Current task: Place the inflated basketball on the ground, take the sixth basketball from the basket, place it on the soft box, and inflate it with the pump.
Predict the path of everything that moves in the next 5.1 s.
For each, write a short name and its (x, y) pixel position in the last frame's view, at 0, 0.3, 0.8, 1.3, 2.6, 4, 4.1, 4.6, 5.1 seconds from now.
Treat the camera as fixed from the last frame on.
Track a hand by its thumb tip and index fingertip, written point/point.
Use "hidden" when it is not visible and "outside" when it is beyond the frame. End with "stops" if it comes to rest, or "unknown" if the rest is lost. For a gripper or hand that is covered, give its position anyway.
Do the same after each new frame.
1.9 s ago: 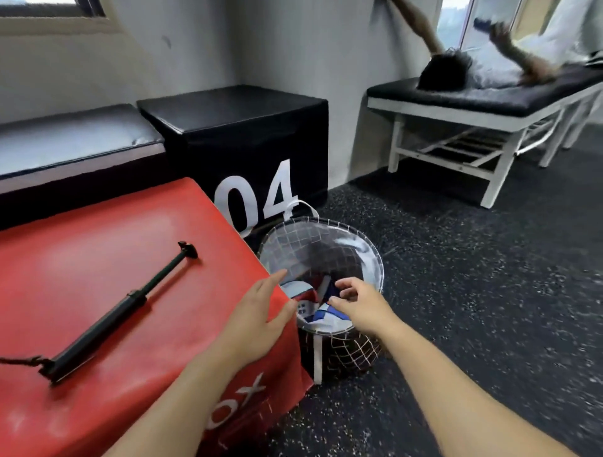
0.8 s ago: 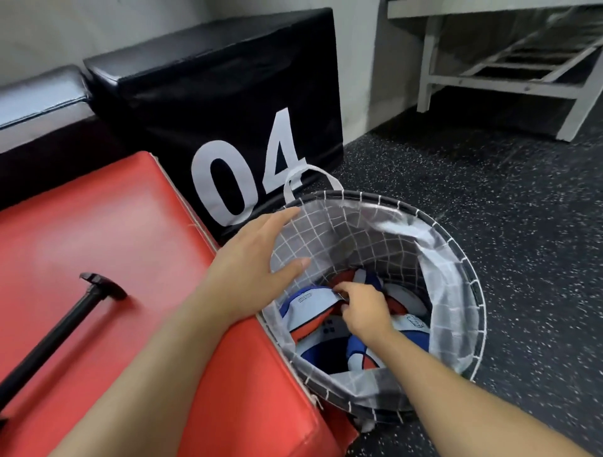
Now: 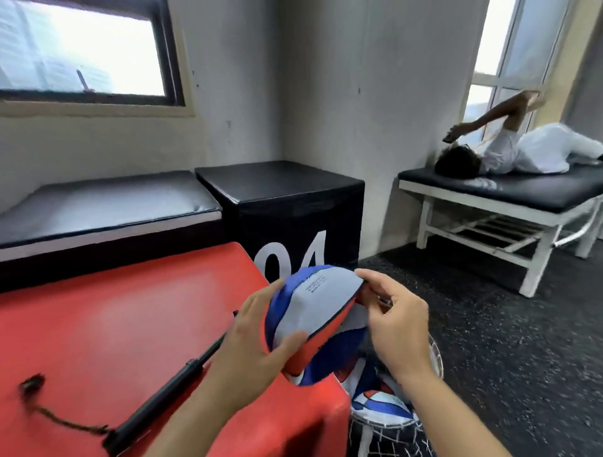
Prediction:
red, white and blue basketball: (316, 323) (198, 400) outside outside outside outside outside outside outside
black hand pump with hose: (181, 380) (181, 380) (181, 380) (213, 364) stops
left hand: (306, 334)/(284, 280) (199, 416)/(164, 331) (15, 412)/outside outside outside outside outside outside outside
right hand: (366, 291)/(356, 274) (263, 343)/(247, 322) (126, 397)/(114, 373) (153, 429)/(156, 404) (53, 390)/(66, 407) (36, 382)/(10, 368) (41, 381)/(15, 367) (33, 384)/(7, 371) (25, 401)/outside

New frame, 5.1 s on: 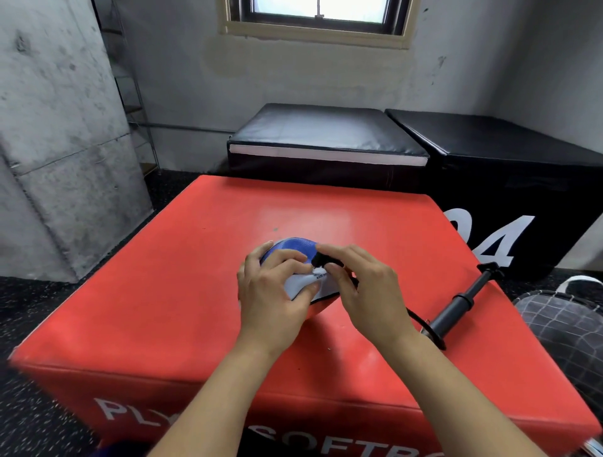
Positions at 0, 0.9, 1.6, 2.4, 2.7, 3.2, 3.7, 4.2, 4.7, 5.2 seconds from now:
red, white and blue basketball: (300, 275) (308, 277) (315, 263) (349, 258) (342, 249) (341, 258) stops
black hand pump with hose: (458, 307) (458, 307) (458, 307) (454, 309) (420, 301) (408, 309) (431, 318) (527, 314) (582, 359) (525, 331)
left hand: (316, 281)/(311, 267) (316, 275)/(301, 252) (324, 264)/(309, 240) (334, 291)/(345, 248) (325, 288)/(342, 250) (387, 293)/(398, 275) (429, 331)/(432, 303) (507, 334)/(539, 301) (559, 367)/(573, 343) (544, 335)/(550, 297)
right hand: (333, 265)/(320, 246) (338, 259)/(332, 240) (347, 267)/(340, 238) (433, 306)/(436, 305) (405, 317)/(403, 300) (406, 320)/(398, 302) (475, 346)/(469, 318) outside outside (591, 309)/(578, 293)

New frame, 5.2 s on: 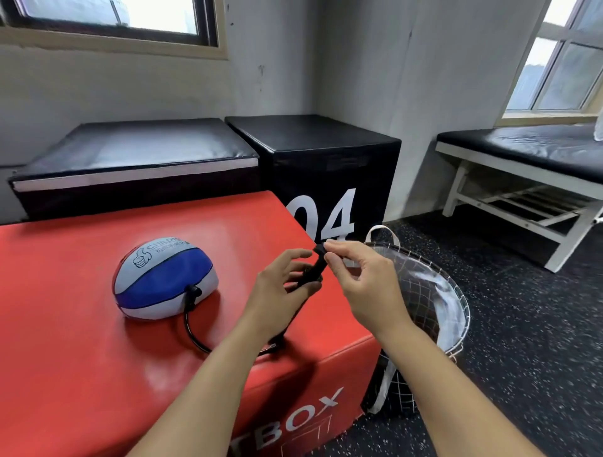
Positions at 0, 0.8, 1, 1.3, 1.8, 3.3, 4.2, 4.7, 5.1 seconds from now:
black hand pump with hose: (300, 287) (321, 282) (307, 286) (299, 296) (324, 286) (319, 287) (299, 296) (327, 288) (311, 288)
left hand: (319, 285)/(314, 254) (325, 293)/(330, 270) (317, 291)/(319, 270) (319, 290)/(322, 271) (334, 298)/(338, 280) (331, 302)/(331, 281) (321, 290)/(319, 265) (334, 301)/(337, 281) (323, 298)/(310, 258)
right hand: (329, 255)/(323, 246) (381, 227)/(385, 209) (340, 245)/(340, 229) (316, 278)/(316, 262) (385, 236)/(398, 213) (386, 227)/(389, 209) (309, 275)/(314, 261) (399, 222)/(404, 208) (351, 237)/(351, 224)

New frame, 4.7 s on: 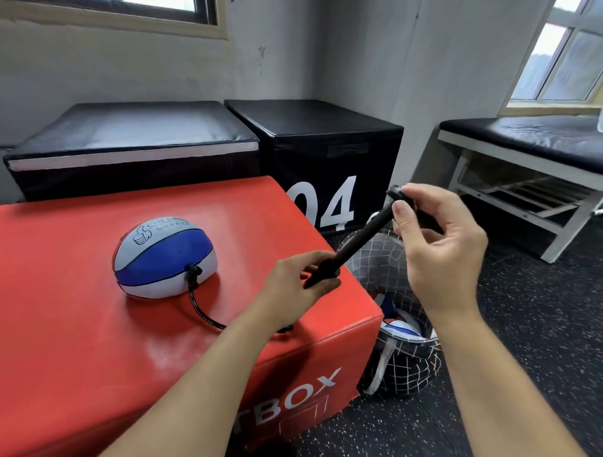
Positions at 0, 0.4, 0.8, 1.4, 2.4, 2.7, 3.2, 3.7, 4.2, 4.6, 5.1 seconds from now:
black hand pump with hose: (329, 269) (313, 267) (299, 279) (344, 273) (310, 278) (326, 274) (336, 272) (316, 278) (328, 271) (332, 271) (316, 275)
left hand: (335, 282)/(338, 262) (324, 279)/(312, 240) (325, 278)/(316, 240) (349, 285)/(353, 265) (335, 277)/(329, 244) (340, 282)/(342, 261) (344, 289)/(333, 242) (339, 289)/(328, 241) (344, 281)/(342, 258) (346, 287)/(335, 245) (342, 287)/(329, 241)
right hand: (403, 201)/(409, 187) (355, 216)/(355, 203) (316, 249)/(314, 236) (433, 219)/(439, 204) (329, 257)/(331, 242) (368, 238)/(374, 226) (407, 219)/(410, 207) (349, 244)/(352, 232) (364, 239)/(369, 227) (412, 211)/(413, 202) (350, 239)/(352, 228)

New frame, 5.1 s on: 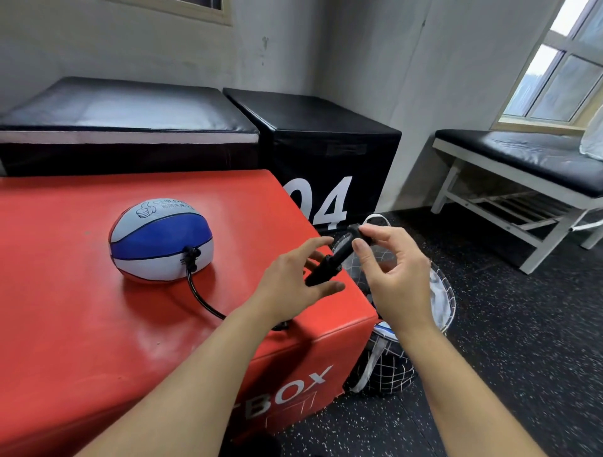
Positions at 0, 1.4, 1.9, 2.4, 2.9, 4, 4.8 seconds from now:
black hand pump with hose: (320, 273) (323, 273) (321, 275) (337, 271) (322, 271) (336, 270) (322, 276)
left hand: (345, 287)/(334, 240) (345, 291)/(336, 240) (345, 275)/(341, 255) (346, 286)/(343, 254) (341, 284)/(333, 239) (346, 288)/(340, 239) (349, 278)/(343, 241)
right hand: (358, 239)/(361, 229) (364, 239)/(369, 226) (347, 256)/(353, 250) (417, 222)/(417, 209) (357, 240)/(357, 230) (420, 218)/(425, 204) (336, 262)/(340, 247)

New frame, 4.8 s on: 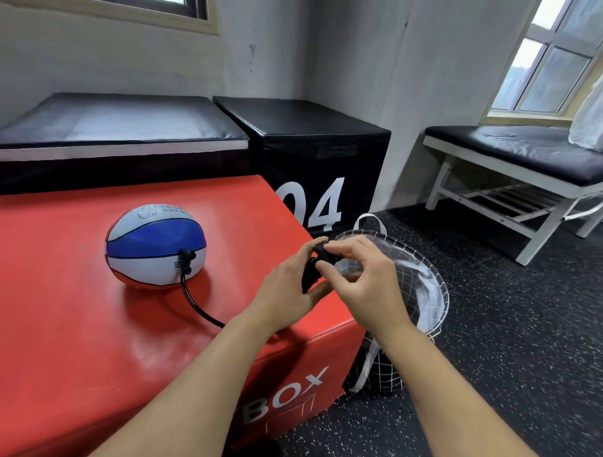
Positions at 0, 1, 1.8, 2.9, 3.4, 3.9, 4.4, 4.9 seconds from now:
black hand pump with hose: (309, 278) (323, 274) (314, 276) (316, 276) (319, 276) (331, 276) (320, 276) (315, 277)
left hand: (336, 279)/(330, 242) (336, 287)/(329, 247) (336, 272)/(335, 262) (334, 287)/(325, 249) (340, 279)/(339, 264) (345, 292)/(341, 267) (347, 291)/(337, 255) (336, 278)/(338, 263)
right hand: (322, 263)/(325, 248) (377, 231)/(379, 218) (340, 256)/(339, 242) (351, 247)/(354, 233) (352, 253)/(353, 237) (411, 226)/(413, 212) (358, 245)/(360, 233) (339, 261)/(344, 246)

